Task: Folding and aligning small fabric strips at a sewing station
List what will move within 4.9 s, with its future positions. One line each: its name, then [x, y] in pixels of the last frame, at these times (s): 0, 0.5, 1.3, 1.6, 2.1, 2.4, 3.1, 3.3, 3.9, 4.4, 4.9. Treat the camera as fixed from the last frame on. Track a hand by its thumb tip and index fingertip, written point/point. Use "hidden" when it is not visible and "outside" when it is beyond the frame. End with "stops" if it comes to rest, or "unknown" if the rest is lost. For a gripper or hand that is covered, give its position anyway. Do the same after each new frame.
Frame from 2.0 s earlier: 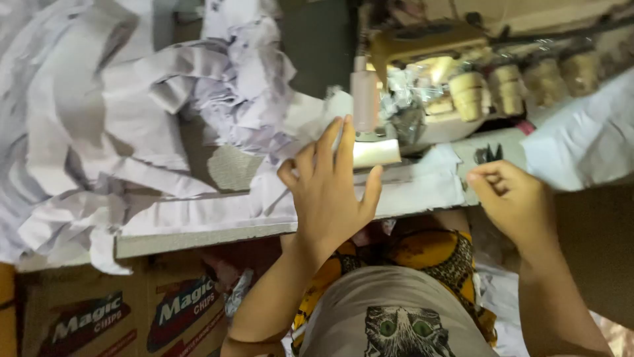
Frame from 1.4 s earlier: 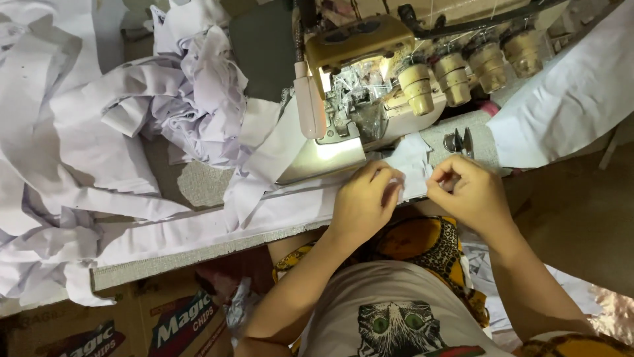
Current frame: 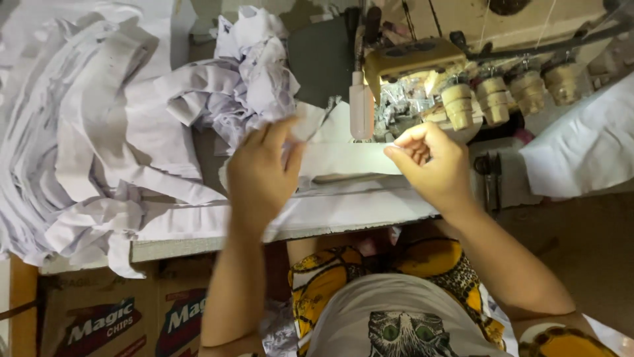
short white fabric strip: [342, 159] [326, 158] [336, 153] stops
short white fabric strip: hidden hidden [428, 198] [430, 198] [434, 201] [438, 199] [440, 200] stops
left hand: [303, 146]/[298, 119] [379, 193]/[371, 150] [411, 202]/[419, 188] [410, 201]/[413, 197] [420, 204]/[434, 200] [423, 199]/[437, 190] [434, 194]/[437, 188] [438, 195]/[436, 197] [437, 203]/[432, 200] [434, 200]/[433, 201] [433, 199]/[431, 205]
right hand: [390, 147]/[400, 142] [437, 167]/[437, 160] [450, 198]/[453, 196] [458, 196]/[461, 201] [456, 196]/[457, 202] [461, 192]/[458, 194] [456, 198]/[460, 202] [455, 201]/[459, 204] [461, 197]/[462, 191] [460, 197]/[459, 192] [454, 201]/[458, 203]

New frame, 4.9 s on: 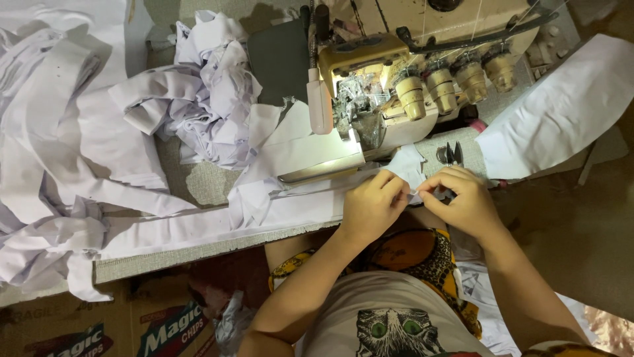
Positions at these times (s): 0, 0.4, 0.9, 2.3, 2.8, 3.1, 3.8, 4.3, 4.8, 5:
short white fabric strip: [410, 192] [409, 195] [406, 195] [367, 208] [332, 153] [329, 149] [333, 165] [324, 149] stops
left hand: [401, 189]/[398, 196] [402, 188]/[398, 197] [398, 195]/[394, 200] [374, 209]/[368, 199] [332, 153]/[318, 139] [312, 147]/[312, 142] [323, 164]/[319, 172] [309, 140]/[300, 144] stops
right hand: [421, 190]/[424, 192] [412, 194]/[418, 196] [413, 188]/[417, 192] [382, 257]/[362, 182] [352, 150]/[354, 151] [360, 138]/[365, 139] [367, 160]/[359, 168] [357, 136]/[361, 139] [364, 132]/[364, 133] [357, 146]/[363, 139]

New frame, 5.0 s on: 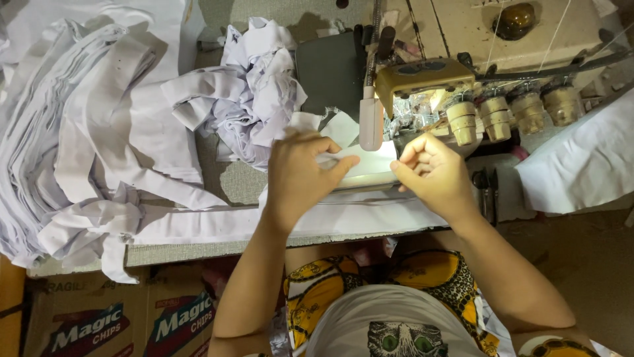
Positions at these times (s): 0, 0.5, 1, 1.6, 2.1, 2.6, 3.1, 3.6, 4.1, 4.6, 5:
short white fabric strip: [352, 167] [346, 175] [346, 167] [322, 132] [329, 155] [335, 153] [335, 153] [335, 153] [335, 153] [335, 153] hidden
short white fabric strip: [362, 165] [360, 174] [360, 167] [324, 128] [334, 152] [337, 152] [337, 152] [337, 152] [337, 152] [337, 152] hidden
short white fabric strip: hidden hidden hidden hidden [403, 208] [414, 207] [418, 207] [419, 208] [421, 208] [358, 175] [336, 173]
left hand: [352, 159]/[339, 157] [358, 198]/[381, 167] [363, 183]/[372, 151] [360, 172]/[355, 127] [374, 191]/[377, 172] [400, 214]/[405, 203] [401, 211]/[402, 202] [403, 212]/[405, 210] [403, 213]/[405, 213] [335, 163]/[322, 159] [370, 204]/[374, 172]
right hand: [395, 165]/[402, 158] [398, 178]/[396, 164] [397, 158]/[413, 165] [434, 165]/[444, 168] [444, 208]/[451, 206] [447, 206]/[450, 209] [447, 200]/[450, 199] [442, 204]/[447, 202] [448, 213]/[454, 221] [395, 169]/[404, 156] [431, 175]/[434, 166]

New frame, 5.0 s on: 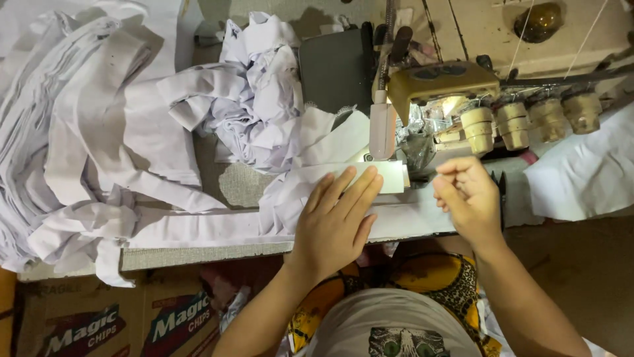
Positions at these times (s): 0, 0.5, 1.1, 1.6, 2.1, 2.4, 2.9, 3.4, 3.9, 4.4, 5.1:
short white fabric strip: [342, 178] [341, 173] [352, 174] [352, 174] [367, 177] [367, 174] [371, 171] [364, 178] [362, 173] [331, 135] [335, 149]
short white fabric strip: [406, 216] [406, 216] [432, 211] [406, 218] [386, 174] [382, 171] [384, 169] [378, 177] [375, 172] [334, 132] [340, 146]
left hand: [377, 210]/[381, 178] [382, 207]/[382, 168] [411, 219]/[418, 202] [377, 225]/[374, 217] [381, 159]/[360, 169] [389, 164]/[362, 169] [387, 161]/[364, 168] [379, 186]/[388, 170] [384, 185]/[378, 151] [374, 180]/[368, 146] [369, 189]/[347, 145]
right hand: [438, 179]/[442, 169] [472, 185]/[472, 183] [464, 214]/[471, 220] [440, 199]/[452, 199] [407, 158]/[415, 153] [401, 155]/[404, 148] [410, 166]/[411, 154] [405, 180]/[401, 168] [404, 163]/[416, 169] [410, 160]/[421, 170] [487, 199]/[482, 195]

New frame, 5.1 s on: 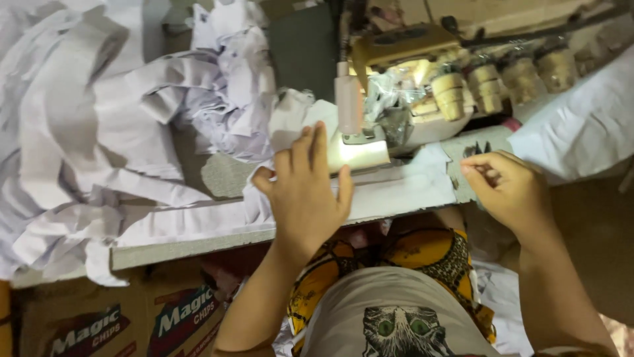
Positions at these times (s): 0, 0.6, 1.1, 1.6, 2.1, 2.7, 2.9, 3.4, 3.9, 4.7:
short white fabric strip: [391, 193] [411, 187] [401, 200] [346, 157] [319, 152] [324, 149] [324, 149] [324, 149] [324, 149] [344, 149]
short white fabric strip: hidden hidden hidden [362, 184] [362, 184] [362, 184] [356, 188] [364, 212] [326, 167] [355, 145]
left hand: [346, 167]/[321, 124] [390, 188]/[392, 177] [385, 214]/[385, 206] [356, 188]/[363, 157] [349, 183]/[345, 145] [299, 204]/[305, 195] [285, 204]/[294, 197] [341, 212]/[348, 188] [304, 177]/[298, 174] [360, 142]/[345, 144]
right hand: [469, 169]/[464, 165] [434, 181]/[438, 178] [423, 202]/[423, 201] [388, 158]/[397, 128] [411, 169]/[412, 157] [455, 158]/[461, 165] [438, 166]/[451, 168] [448, 207]/[452, 203] [390, 152]/[390, 142] [387, 146]/[390, 127]

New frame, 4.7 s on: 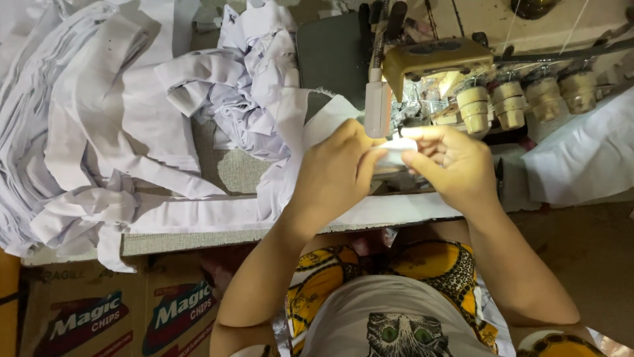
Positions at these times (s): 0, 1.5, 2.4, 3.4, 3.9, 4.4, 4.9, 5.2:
short white fabric strip: [367, 154] [355, 159] [330, 121] [350, 128] stops
short white fabric strip: [386, 149] [369, 156] [334, 118] [352, 126] stops
long white fabric strip: [287, 211] [287, 211] [287, 211] [324, 206] [329, 207] [327, 210] [326, 215] [303, 212]
left hand: [384, 148]/[368, 150] [376, 174]/[381, 147] [362, 164]/[368, 131] [415, 209]/[421, 199] [444, 205]/[447, 205] [455, 204]/[452, 206] [379, 169]/[371, 154] [380, 178]/[376, 164]
right hand: [407, 155]/[411, 136] [405, 163]/[403, 133] [402, 140]/[419, 160] [464, 203]/[467, 202] [460, 212]/[464, 210] [470, 204]/[472, 204] [450, 192]/[456, 180] [445, 189]/[450, 178]

